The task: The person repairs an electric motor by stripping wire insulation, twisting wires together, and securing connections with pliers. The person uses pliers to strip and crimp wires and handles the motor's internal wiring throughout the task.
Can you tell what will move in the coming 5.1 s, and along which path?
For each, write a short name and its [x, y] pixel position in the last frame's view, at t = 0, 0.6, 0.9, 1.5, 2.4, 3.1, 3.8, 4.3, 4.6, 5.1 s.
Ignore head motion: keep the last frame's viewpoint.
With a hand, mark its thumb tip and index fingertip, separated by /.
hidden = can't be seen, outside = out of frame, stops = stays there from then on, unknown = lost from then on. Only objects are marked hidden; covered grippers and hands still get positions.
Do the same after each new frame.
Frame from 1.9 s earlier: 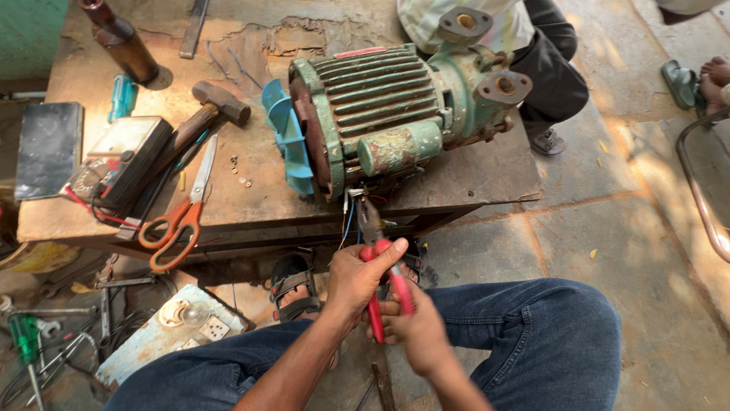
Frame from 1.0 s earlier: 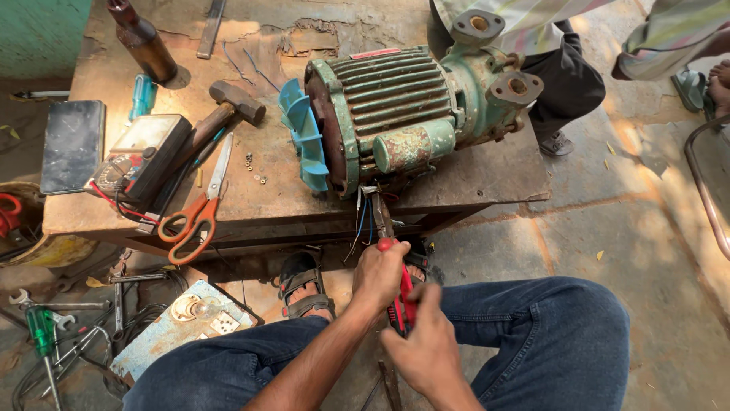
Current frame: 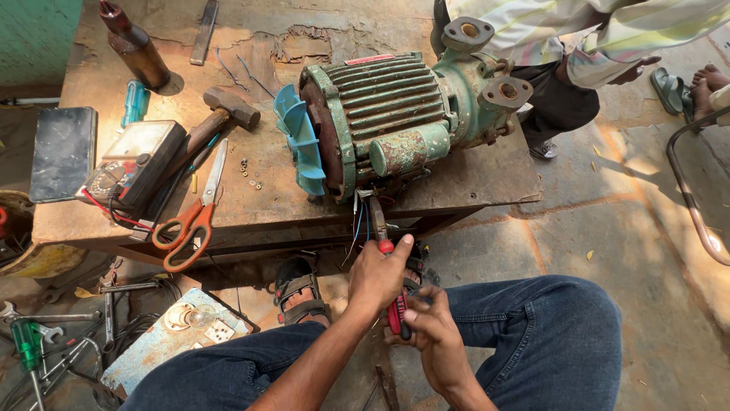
red-handled pliers: [389, 259] [380, 263] [321, 254] [281, 234] [211, 188] stops
bunch of motor lead wires: [362, 210] [362, 210] [366, 212] [354, 211] [359, 208] [372, 191] [394, 190] stops
left hand: [408, 238]/[388, 258] [391, 256]/[393, 258] [336, 245]/[342, 240] [295, 219]/[301, 215] [231, 203]/[193, 169] [357, 204]/[356, 188] [365, 204]/[365, 190] [370, 201]/[366, 187] [369, 203]/[363, 190] [365, 196]/[365, 183]
right hand: [408, 317]/[408, 299] [419, 274]/[414, 263] [371, 212]/[374, 213] [379, 203]/[368, 210] [368, 227]/[372, 211] [390, 208]/[393, 201] [391, 201]/[394, 191] [396, 197]/[402, 184] [391, 196]/[397, 188] [383, 208]/[395, 193]

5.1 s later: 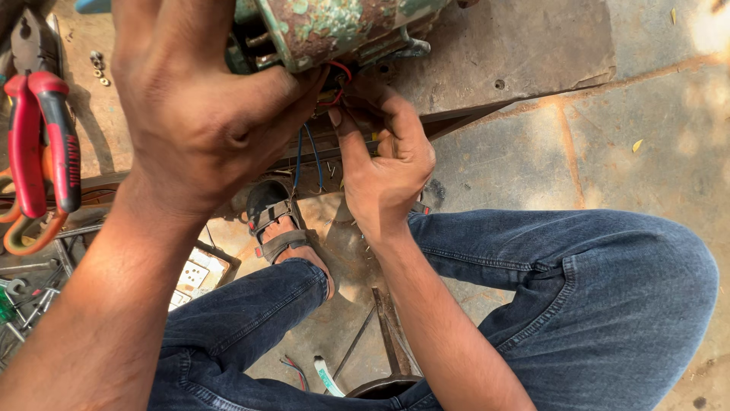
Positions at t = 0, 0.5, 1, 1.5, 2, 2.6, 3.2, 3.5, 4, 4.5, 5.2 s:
bunch of motor lead wires: [331, 100] [332, 107] [328, 103] [319, 100] [322, 98] [325, 99] [307, 108] [310, 116] [311, 116] [309, 137] [307, 144]
left hand: [289, 102]/[282, 75] [285, 134]/[301, 92] [281, 112]/[280, 80] [276, 100]/[259, 78] [281, 91]/[262, 77] [288, 101]/[263, 83] [298, 76]/outside [297, 83]/outside [296, 79]/outside [303, 75]/outside [272, 48]/outside
right hand: [341, 118]/[362, 86] [341, 113]/[375, 90] [340, 113]/[368, 78] [337, 101]/[355, 74] [363, 97]/[373, 63] [352, 92]/[373, 97] [317, 118]/[336, 104] [324, 117]/[340, 126] [326, 119]/[328, 137] [331, 115]/[328, 150] [337, 127]/[324, 142]

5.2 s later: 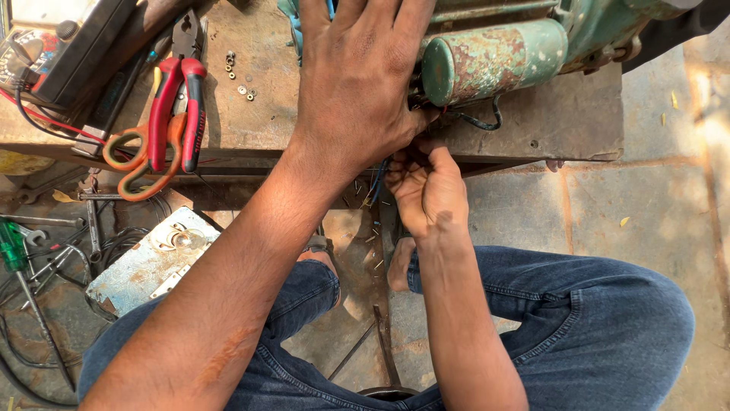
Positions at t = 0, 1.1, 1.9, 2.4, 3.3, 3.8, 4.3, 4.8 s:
red-handled pliers: [180, 88] [180, 88] [180, 88] [261, 149] [443, 246] [450, 219] [445, 214] [442, 226]
bunch of motor lead wires: [408, 150] [403, 154] [410, 165] stops
left hand: [422, 75]/outside [413, 83]/outside [420, 82]/outside [427, 82]/outside [445, 101]/outside [452, 106]/outside [459, 103]/outside [459, 102]/outside
right hand: [425, 142]/[417, 151] [405, 151]/[422, 163] [199, 178]/[242, 144] [288, 195]/[281, 183] [436, 286]/[438, 253] [442, 285]/[459, 216] [433, 270]/[453, 216] [445, 285]/[445, 218]

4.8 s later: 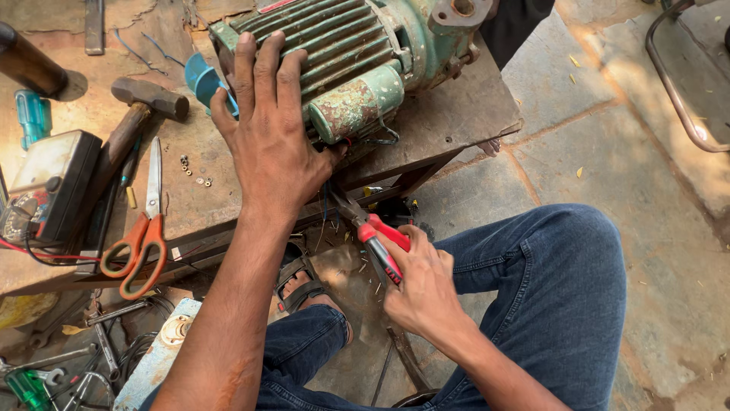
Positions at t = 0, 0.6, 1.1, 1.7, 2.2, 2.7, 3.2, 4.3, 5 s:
right hand: [401, 285]/[378, 229] [400, 293]/[380, 243] [393, 280]/[386, 217] [391, 291]/[378, 233] [389, 284]/[383, 214] [385, 285]/[383, 221] [396, 287]/[382, 227] [395, 293]/[379, 226] [382, 288]/[376, 219]

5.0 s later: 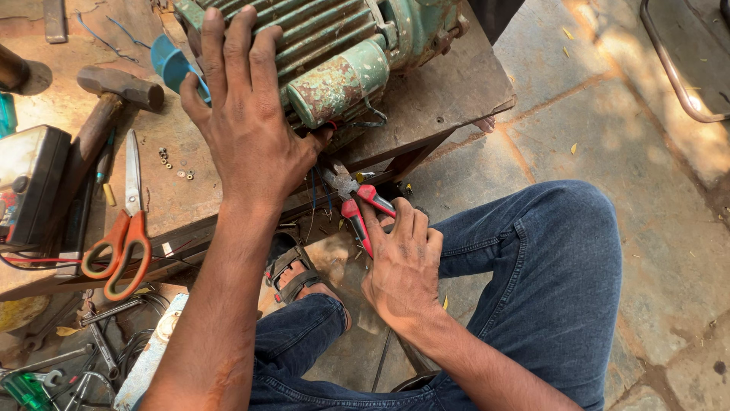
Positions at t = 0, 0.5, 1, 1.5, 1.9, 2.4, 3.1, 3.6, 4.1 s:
right hand: [379, 275]/[369, 204] [385, 282]/[368, 222] [380, 271]/[372, 198] [384, 257]/[374, 206] [390, 277]/[358, 234] [378, 272]/[363, 206] [377, 269]/[365, 201] [384, 272]/[361, 258] [385, 267]/[367, 217]

